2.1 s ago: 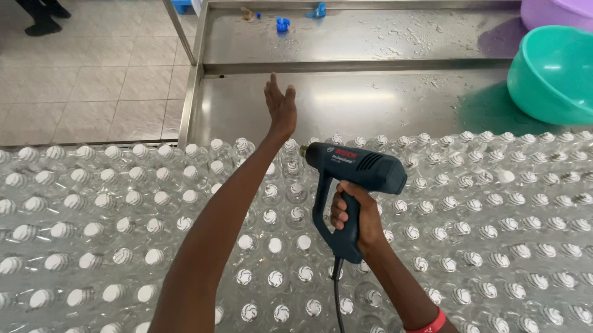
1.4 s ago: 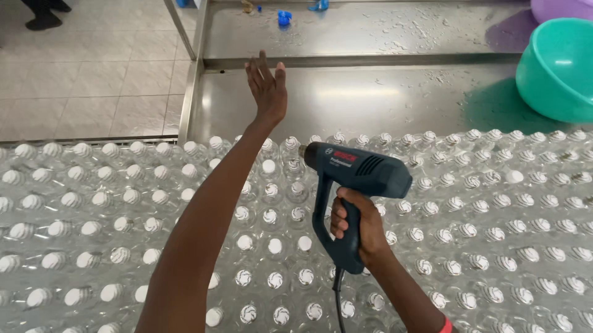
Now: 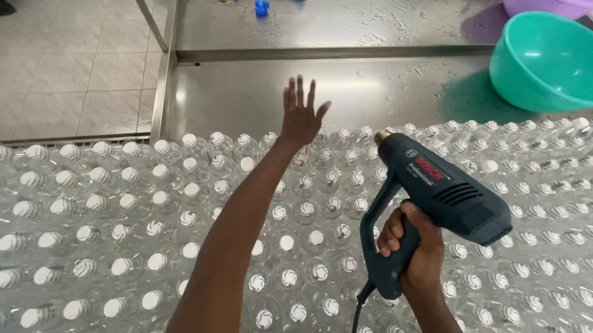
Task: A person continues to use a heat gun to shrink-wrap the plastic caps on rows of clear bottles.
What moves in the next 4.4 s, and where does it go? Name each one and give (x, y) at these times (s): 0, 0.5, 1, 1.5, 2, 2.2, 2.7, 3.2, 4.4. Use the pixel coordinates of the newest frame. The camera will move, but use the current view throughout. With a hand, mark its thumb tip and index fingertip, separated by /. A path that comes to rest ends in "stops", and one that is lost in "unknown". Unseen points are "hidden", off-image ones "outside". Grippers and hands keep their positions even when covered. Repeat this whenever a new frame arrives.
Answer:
dark blue Bosch heat gun: (426, 196) (340, 182) (374, 107) (260, 143) (257, 146) (271, 149) (277, 151) (225, 156) (263, 177)
left hand: (334, 105)/(316, 75) (221, 83)/(201, 49) (148, 69)/(128, 42) (160, 80)/(161, 78) (152, 66)/(159, 74) (182, 85)/(165, 75) (182, 67)/(156, 40) (148, 89)/(153, 81) (180, 92)/(158, 72)
right hand: (407, 212)/(407, 235) (331, 204)/(336, 222) (385, 109)/(361, 134) (257, 162)/(257, 163) (252, 170)/(254, 175) (258, 167)/(261, 187) (269, 172)/(275, 187) (220, 176)/(225, 191) (262, 197)/(263, 209)

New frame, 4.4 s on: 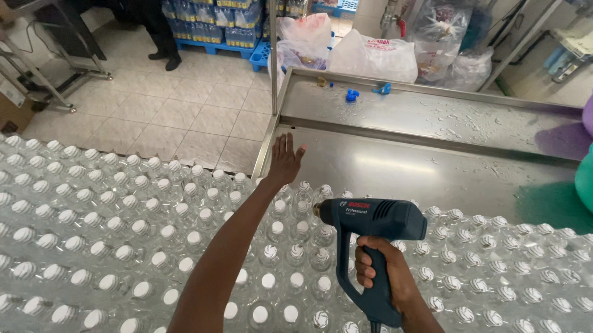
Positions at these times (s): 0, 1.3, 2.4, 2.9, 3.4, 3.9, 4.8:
dark blue Bosch heat gun: (370, 228) (384, 234) (403, 237) (451, 268) (350, 220) (333, 225) (358, 224)
left hand: (308, 148)/(292, 130) (327, 150)/(312, 134) (338, 155)/(345, 152) (365, 154)/(360, 126) (276, 152)/(270, 139) (275, 159)/(273, 148) (277, 124)/(264, 106)
right hand: (365, 245)/(364, 256) (372, 250)/(377, 272) (383, 252)/(387, 278) (436, 284)/(433, 296) (343, 237)/(346, 249) (321, 244)/(327, 266) (348, 242)/(356, 260)

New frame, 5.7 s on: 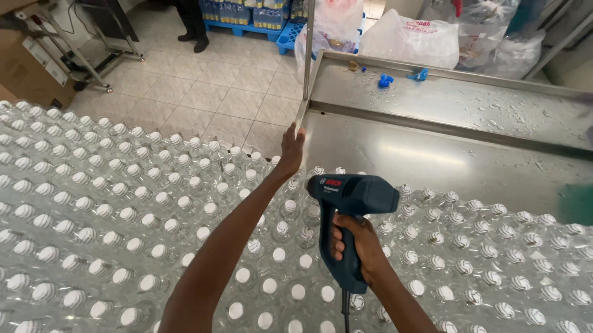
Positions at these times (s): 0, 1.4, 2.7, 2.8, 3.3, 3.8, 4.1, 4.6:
dark blue Bosch heat gun: (350, 204) (375, 207) (363, 209) (373, 208) (369, 227) (354, 230) (391, 246) (390, 242)
left hand: (303, 132)/(297, 122) (323, 127)/(308, 108) (299, 136)/(284, 110) (302, 142)/(292, 118) (206, 110)/(198, 103) (282, 156)/(276, 147) (322, 176)/(332, 156) (304, 151)/(302, 132)
right hand: (335, 222)/(340, 236) (363, 224)/(367, 236) (351, 229)/(356, 242) (362, 227)/(368, 241) (358, 244)/(365, 262) (344, 248)/(347, 267) (386, 267)/(391, 275) (383, 261)/(387, 272)

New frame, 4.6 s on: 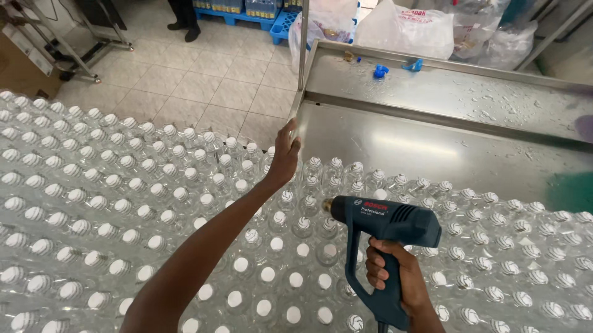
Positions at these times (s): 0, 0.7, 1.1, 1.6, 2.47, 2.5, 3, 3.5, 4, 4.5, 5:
dark blue Bosch heat gun: (385, 229) (406, 238) (447, 251) (422, 248) (425, 257) (432, 262) (402, 242) (427, 259) (435, 281) (447, 292) (411, 273)
left hand: (299, 141)/(297, 122) (343, 169)/(342, 149) (345, 166)/(340, 142) (357, 153)/(347, 131) (369, 164)/(360, 139) (371, 170)/(365, 144) (366, 130)/(348, 113) (389, 160)/(378, 140) (379, 139)/(366, 118) (398, 195)/(386, 173) (232, 99)/(238, 101)
right hand: (378, 248)/(381, 259) (399, 256)/(400, 263) (429, 269)/(427, 278) (409, 267)/(414, 281) (409, 278)/(409, 285) (414, 283)/(415, 291) (384, 260)/(387, 271) (410, 277)/(413, 291) (421, 305)/(423, 314) (428, 317)/(427, 319) (404, 291)/(395, 299)

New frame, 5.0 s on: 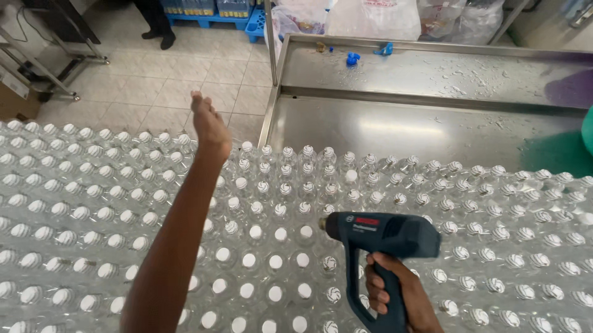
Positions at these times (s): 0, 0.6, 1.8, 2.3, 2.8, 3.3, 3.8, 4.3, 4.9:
dark blue Bosch heat gun: (382, 242) (372, 235) (316, 220) (377, 239) (360, 254) (384, 266) (394, 270) (410, 287) (467, 314)
left hand: (195, 96)/(204, 99) (267, 141)/(263, 129) (252, 149)/(250, 143) (285, 167)/(270, 144) (222, 161)/(214, 144) (273, 193)/(266, 175) (318, 197)/(314, 179) (326, 179)/(325, 159) (366, 202)/(365, 177)
right hand: (377, 259)/(369, 268) (361, 254)/(365, 281) (304, 241)/(312, 263) (371, 261)/(374, 269) (359, 277)/(356, 281) (379, 288)/(382, 296) (384, 293)/(385, 300) (402, 309)/(407, 322) outside

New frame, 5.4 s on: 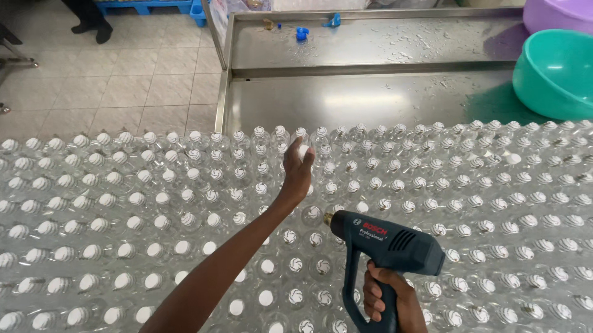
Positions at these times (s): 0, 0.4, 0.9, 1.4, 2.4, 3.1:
dark blue Bosch heat gun: (384, 253) (411, 265) (403, 261) (436, 266) hidden (371, 275)
left hand: (311, 156)/(303, 143) (344, 183)/(338, 160) (331, 159)/(322, 140) (347, 169)/(338, 147) (396, 159)/(382, 129) (210, 331)/(219, 286)
right hand: (376, 273)/(374, 277) (398, 292)/(397, 292) (389, 285)/(387, 284) (422, 286)/(417, 284) unknown

